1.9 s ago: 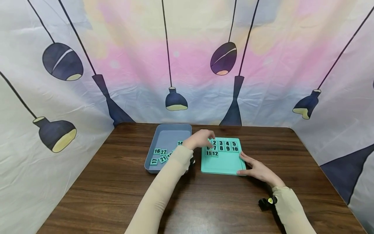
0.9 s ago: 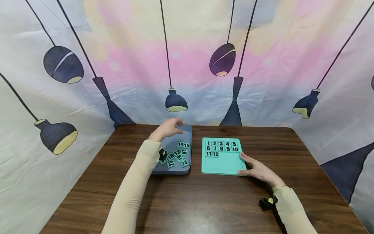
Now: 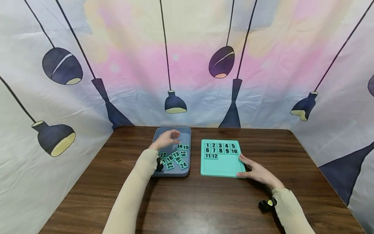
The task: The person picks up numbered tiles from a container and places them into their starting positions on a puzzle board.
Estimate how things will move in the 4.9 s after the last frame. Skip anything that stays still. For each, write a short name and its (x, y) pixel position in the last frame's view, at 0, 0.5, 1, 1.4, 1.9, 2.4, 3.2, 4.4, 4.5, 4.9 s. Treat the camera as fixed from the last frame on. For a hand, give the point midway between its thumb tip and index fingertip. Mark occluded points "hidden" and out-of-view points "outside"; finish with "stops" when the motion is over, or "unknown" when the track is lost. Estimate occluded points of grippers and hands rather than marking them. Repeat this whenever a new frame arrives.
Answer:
teal number 13 tile: (176, 155) (176, 155) (176, 155) (176, 155) (176, 155) (177, 146) (176, 144) (219, 149) (220, 150) (222, 153)
left hand: (176, 138) (177, 145) (178, 146) (175, 146) (171, 153) (172, 147) (171, 146) (214, 149) (216, 151) (218, 153)

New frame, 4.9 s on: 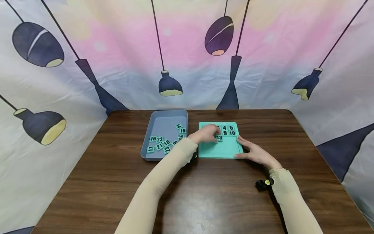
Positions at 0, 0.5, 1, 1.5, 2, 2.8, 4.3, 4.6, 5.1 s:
teal number 14 tile: (179, 126) (179, 126) (179, 126) (179, 126) (179, 126) (176, 128) (171, 116) (182, 115) (207, 111)
left hand: (216, 138) (216, 139) (216, 137) (203, 118) (180, 114) (174, 128) (171, 116) (180, 114) (206, 111)

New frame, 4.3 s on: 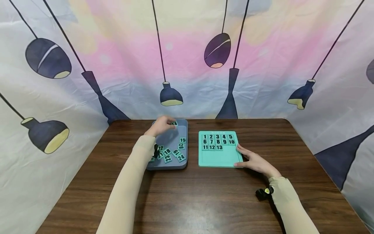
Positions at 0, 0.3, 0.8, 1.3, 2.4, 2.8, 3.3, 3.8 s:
teal number 14 tile: (174, 124) (183, 122) (208, 118) (225, 122) (227, 143) (225, 146) stops
left hand: (172, 124) (181, 122) (206, 119) (223, 122) (225, 143) (225, 147) stops

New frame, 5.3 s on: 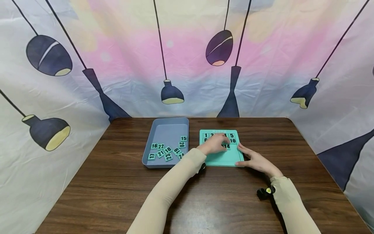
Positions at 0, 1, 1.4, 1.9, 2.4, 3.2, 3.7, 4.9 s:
left hand: (225, 147) (225, 147) (227, 135) (213, 116) (188, 118) (180, 134) (179, 139) (177, 134)

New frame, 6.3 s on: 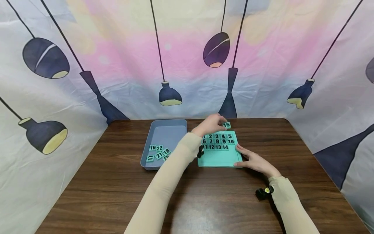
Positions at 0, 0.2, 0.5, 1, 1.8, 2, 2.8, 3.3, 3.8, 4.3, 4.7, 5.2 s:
teal number 15 tile: (227, 125) (233, 131) (235, 140) (233, 146) stops
left hand: (223, 126) (230, 132) (232, 141) (230, 147) (231, 149) (230, 148) (228, 148) (217, 139) (190, 132) (162, 135) (154, 140) (150, 149)

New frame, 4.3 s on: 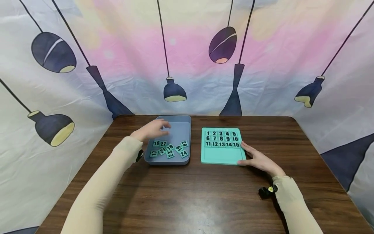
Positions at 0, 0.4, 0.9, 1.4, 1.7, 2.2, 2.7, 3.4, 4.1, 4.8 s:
teal number 16 tile: (157, 143) (157, 143) (157, 143) (157, 143) (159, 144) (161, 140) (171, 130) (208, 133) (210, 149) (208, 150)
left hand: (165, 131) (158, 136) (154, 144) (151, 144) (154, 146) (156, 140) (166, 130) (203, 134) (206, 150) (204, 151)

